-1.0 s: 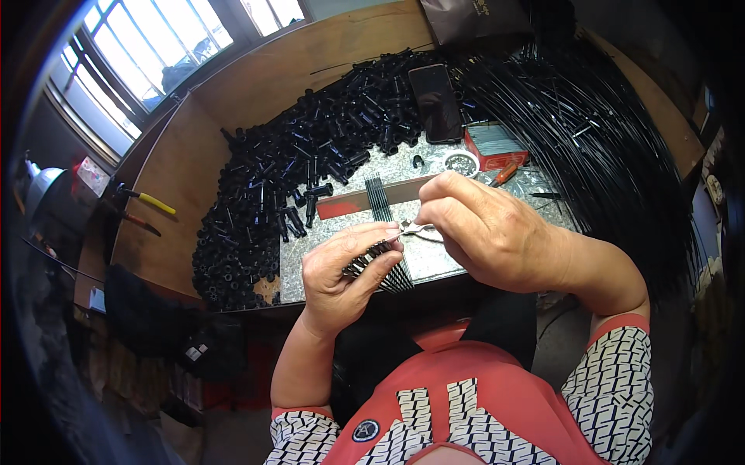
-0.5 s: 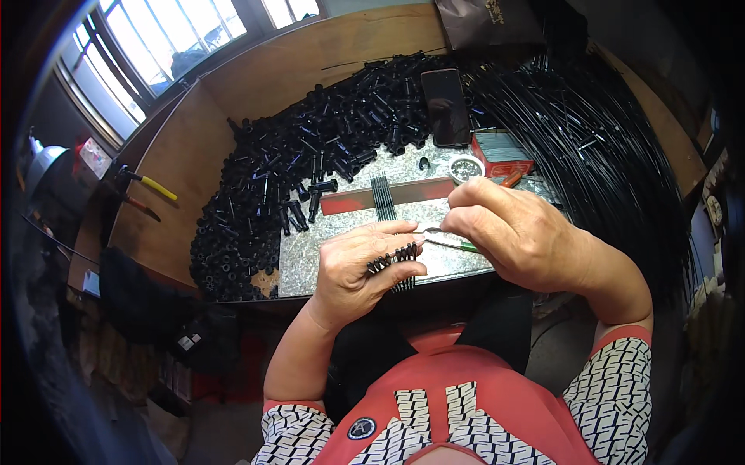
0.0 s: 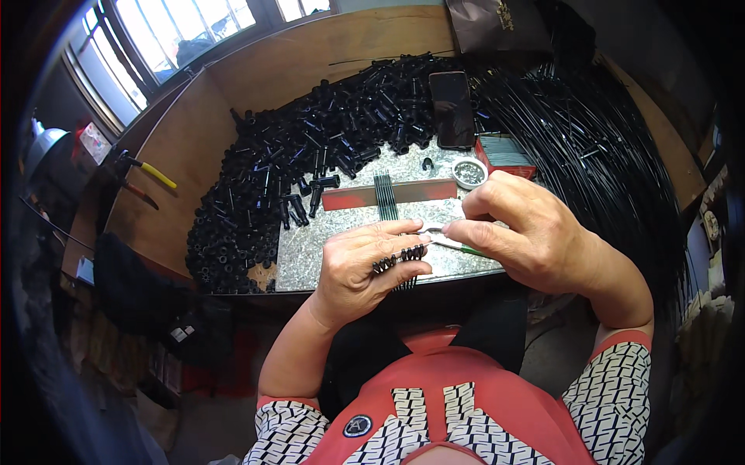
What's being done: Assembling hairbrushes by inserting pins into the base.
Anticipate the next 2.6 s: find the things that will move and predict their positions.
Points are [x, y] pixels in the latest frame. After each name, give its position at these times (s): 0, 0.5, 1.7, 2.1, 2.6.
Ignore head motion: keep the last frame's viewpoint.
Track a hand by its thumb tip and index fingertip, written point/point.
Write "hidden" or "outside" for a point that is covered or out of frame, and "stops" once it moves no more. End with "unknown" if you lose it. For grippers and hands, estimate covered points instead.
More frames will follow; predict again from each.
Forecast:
bundle of thin black ribs: [396, 252] hidden [400, 253] [404, 227] [369, 235]
right hand: [476, 243]/[456, 225] [474, 244]/[453, 226] [424, 266]/[416, 249] [442, 153]/[411, 96] [464, 65]/[458, 23]

